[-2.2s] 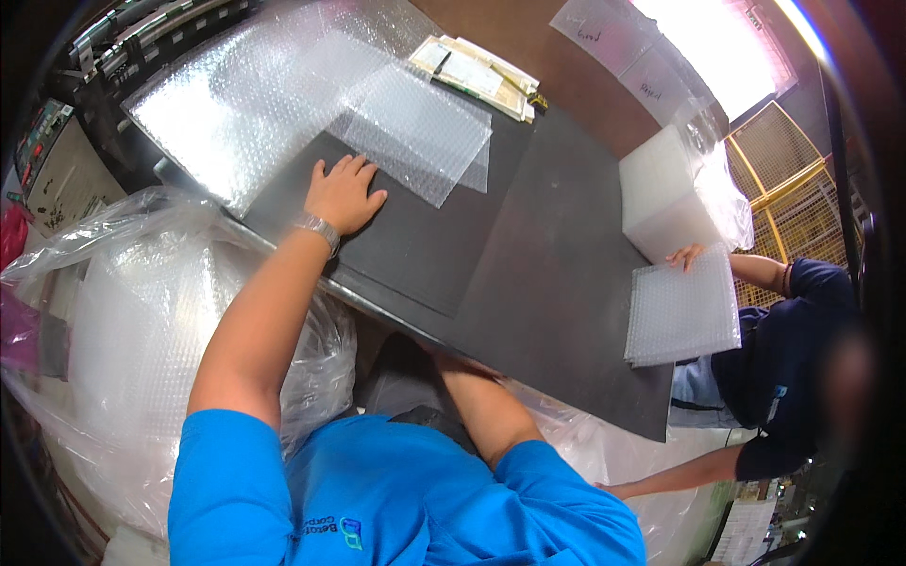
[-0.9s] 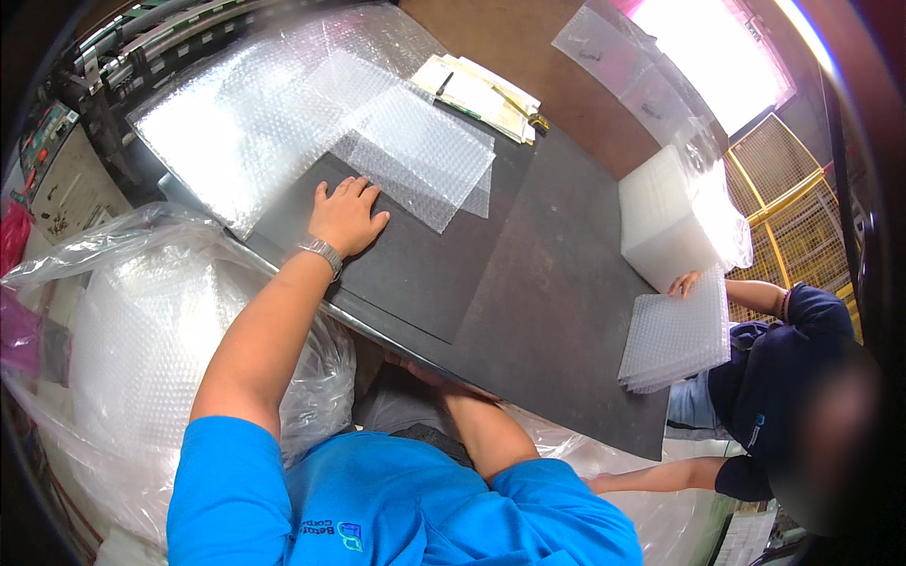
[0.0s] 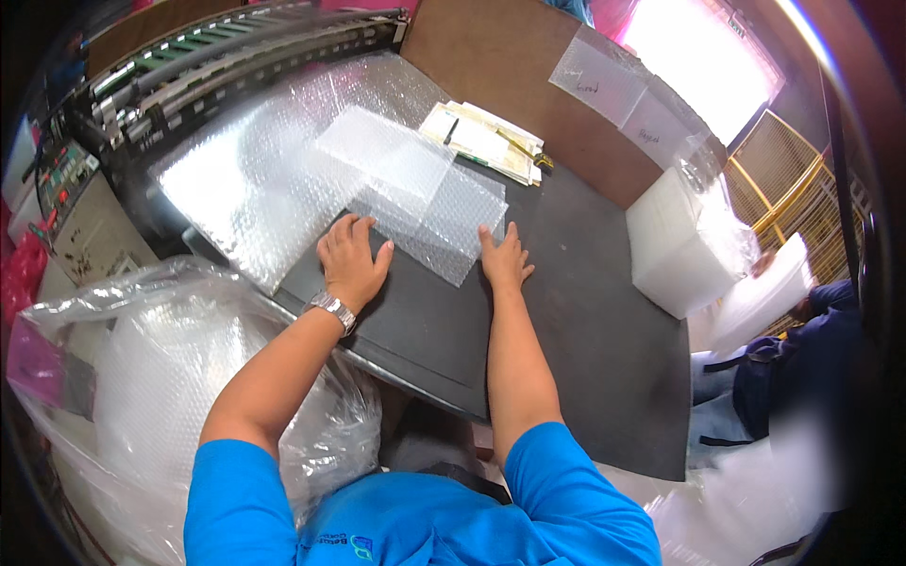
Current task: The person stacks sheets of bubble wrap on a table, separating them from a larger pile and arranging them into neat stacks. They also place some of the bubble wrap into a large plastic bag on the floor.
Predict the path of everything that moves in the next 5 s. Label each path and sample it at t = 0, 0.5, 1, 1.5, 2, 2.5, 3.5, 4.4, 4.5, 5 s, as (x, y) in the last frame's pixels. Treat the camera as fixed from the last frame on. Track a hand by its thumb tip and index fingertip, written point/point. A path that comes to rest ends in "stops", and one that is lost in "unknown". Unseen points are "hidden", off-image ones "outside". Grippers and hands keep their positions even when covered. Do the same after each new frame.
stack of bubble wrap sheets: (425, 212) (429, 210) (410, 251) (458, 296) (494, 288) (513, 296) (488, 285) (472, 282) (466, 273) (417, 299)
left hand: (384, 243)/(369, 217) (379, 176)/(342, 146) (358, 229)/(340, 219) (393, 310)/(348, 208) (414, 309)/(384, 235) (429, 297)/(406, 231) (418, 307)/(394, 274) (406, 301)/(384, 270) (392, 302)/(366, 271) (347, 378)/(303, 327)
right hand: (482, 229)/(514, 229) (461, 230)/(495, 225) (455, 257)/(492, 218) (524, 307)/(527, 270) (533, 335)/(564, 286) (571, 306)/(619, 244) (536, 245)/(537, 205) (494, 191)/(495, 174) (584, 178)/(565, 172) (490, 305)/(490, 247)

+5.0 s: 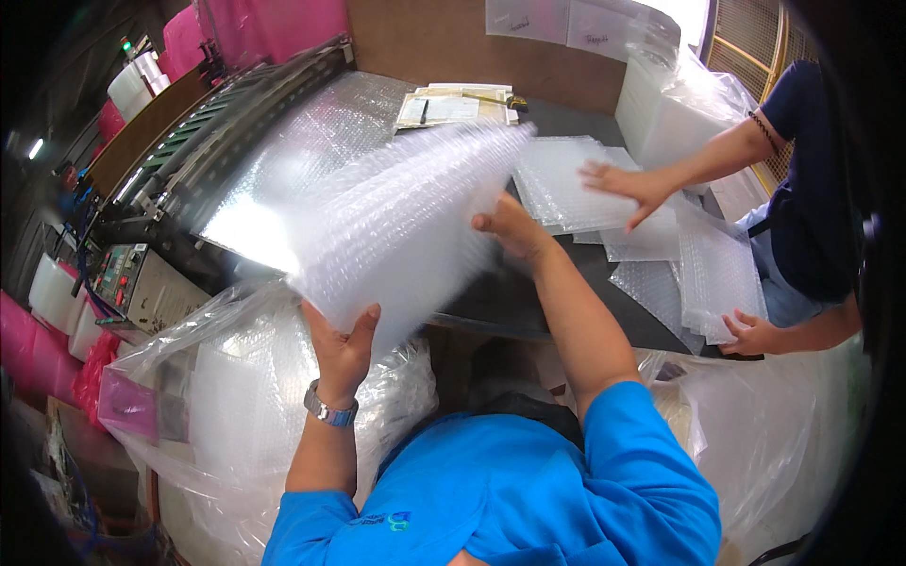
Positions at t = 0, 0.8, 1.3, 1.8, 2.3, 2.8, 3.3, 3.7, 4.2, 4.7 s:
stack of bubble wrap sheets: (401, 226) (436, 222) (421, 158) (425, 187) (278, 210) (275, 217) (230, 215) (235, 227) (240, 241) (422, 299)
bubble wrap sheet: hidden (225, 403) (267, 382) (248, 376) stops
left hand: (367, 302)/(327, 276) (218, 447)/(200, 445) (268, 398)/(246, 386) (344, 284)/(290, 247) (251, 268)/(264, 253) (253, 286)/(269, 266) (250, 290)/(214, 290) (252, 300)/(222, 304) (260, 303)/(227, 299) (379, 328)/(364, 304)
right hand: (470, 217)/(468, 179) (494, 220)/(486, 212) (480, 183)/(481, 164) (487, 198)/(481, 177) (447, 213)/(443, 201) (450, 211)/(445, 206) (451, 212)/(446, 207) (450, 214)/(446, 208) (455, 214)/(449, 208) (493, 293)/(484, 259)

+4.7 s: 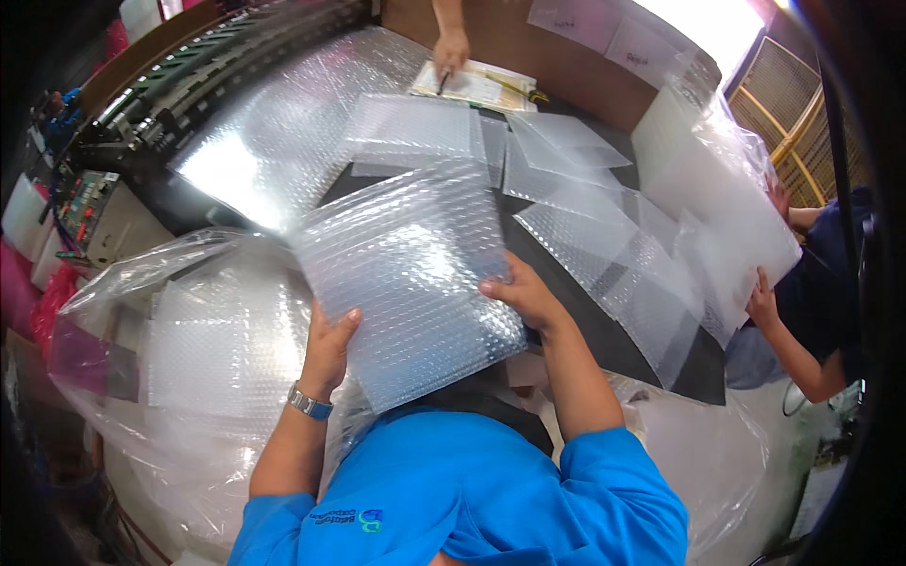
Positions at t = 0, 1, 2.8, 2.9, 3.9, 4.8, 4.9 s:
left hand: (359, 309)/(345, 277) (418, 302)/(413, 274) (392, 143)/(371, 123) (395, 146)/(377, 129) (383, 132)/(358, 122) (333, 119)/(331, 128) (323, 124)/(323, 133)
right hand: (487, 292)/(482, 253) (613, 472)/(612, 476) (474, 155)/(510, 146) (475, 155)/(509, 145) (489, 156)/(488, 142) (505, 139)/(482, 143) (507, 139)/(482, 144)

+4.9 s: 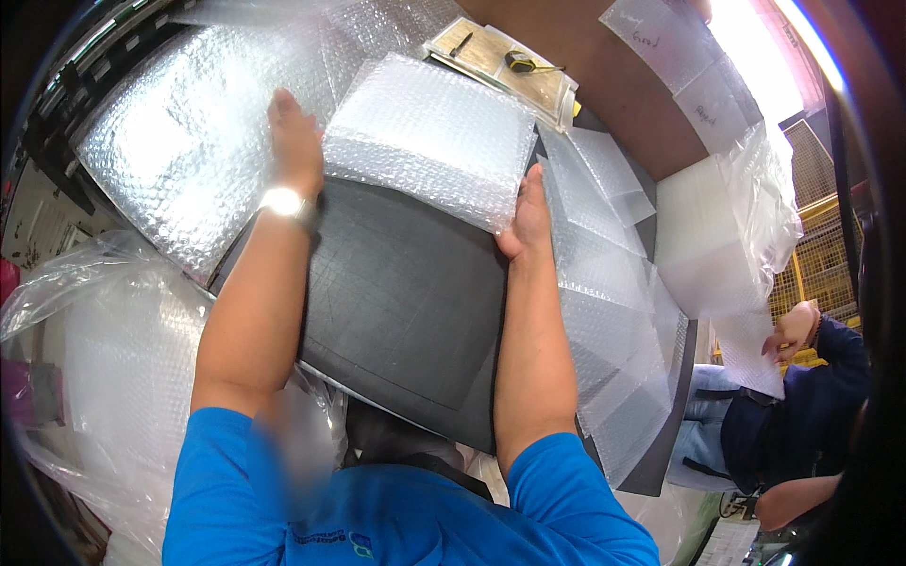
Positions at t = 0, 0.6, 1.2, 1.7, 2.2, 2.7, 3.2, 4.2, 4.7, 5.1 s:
stack of bubble wrap sheets: (430, 139) (433, 141) (435, 141) (436, 139) (435, 139) (436, 137) (429, 131) (520, 382) (520, 403) (552, 447)
left hand: (280, 89)/(284, 95) (374, 134)/(357, 102) (359, 104)/(333, 81) (305, 91)/(282, 86) (295, 92)/(270, 89) (290, 90)/(253, 92) (363, 124)/(337, 89) (299, 314)/(205, 148) (365, 351)/(344, 267) (369, 381)/(272, 282)
right hand: (537, 167)/(499, 157) (517, 171)/(499, 166) (498, 174)/(503, 168) (502, 170)/(506, 164) (500, 171)/(510, 166) (504, 170)/(509, 165) (501, 169)/(510, 165) (541, 350)/(554, 287) (525, 395)/(548, 345) (535, 411)/(560, 367)

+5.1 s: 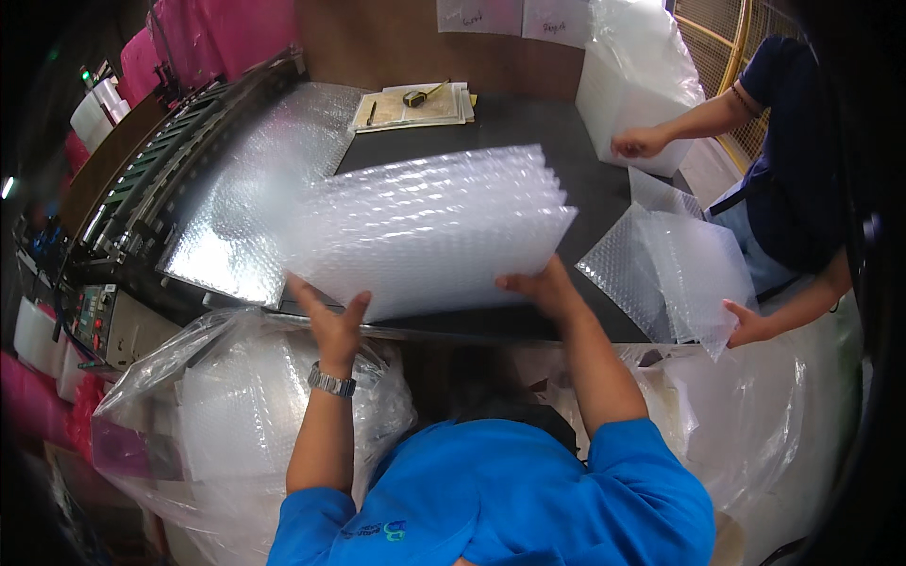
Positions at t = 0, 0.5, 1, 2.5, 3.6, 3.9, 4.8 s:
stack of bubble wrap sheets: (428, 238) (382, 260) (386, 208) (239, 224) (241, 246) (243, 248) (362, 276)
left hand: (369, 297)/(302, 267) (338, 308)/(311, 279) (357, 281)/(321, 260) (265, 307)/(221, 312) (226, 316)/(247, 293) (226, 316)/(247, 292) (330, 336)/(290, 318)
right hand: (500, 280)/(504, 245) (488, 236)/(484, 160) (450, 228)/(461, 196) (447, 257)/(447, 237) (448, 255)/(447, 238) (448, 256)/(447, 237) (441, 188)/(434, 173)

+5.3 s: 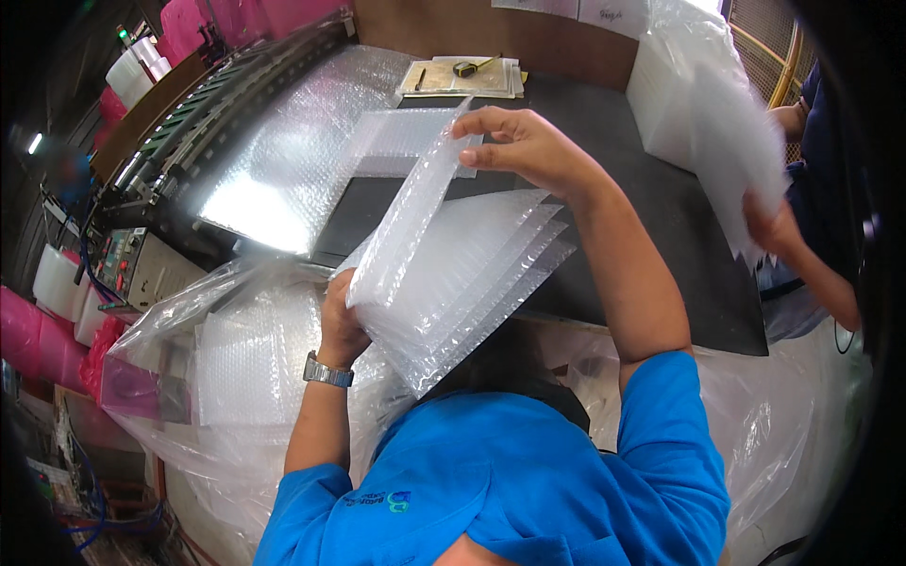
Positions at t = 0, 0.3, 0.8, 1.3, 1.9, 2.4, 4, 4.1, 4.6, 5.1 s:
stack of bubble wrap sheets: (446, 269) (439, 262) (438, 262) (412, 257) (437, 270) (548, 112) hidden hidden hidden hidden
bubble wrap sheet: (411, 205) (407, 206) (411, 206) (385, 199) (386, 248) (261, 382) (273, 362) (272, 363) (276, 375) (276, 375)
left hand: (386, 308)/(368, 277) (386, 313)/(368, 274) (388, 310)/(369, 275) (373, 297)/(337, 262) (387, 303)/(344, 273) (237, 392)/(217, 407) (268, 345)/(245, 338) (268, 345)/(245, 338) (360, 378)/(350, 354) (381, 458)/(380, 469)
right hand: (465, 153)/(456, 140) (453, 142)/(448, 138) (451, 150)/(437, 139) (475, 260)/(455, 132) (515, 234)/(493, 202) (613, 192)/(627, 160) (637, 388)/(640, 382) (656, 384)/(655, 377) (500, 232)/(507, 197) (461, 189)/(473, 167)

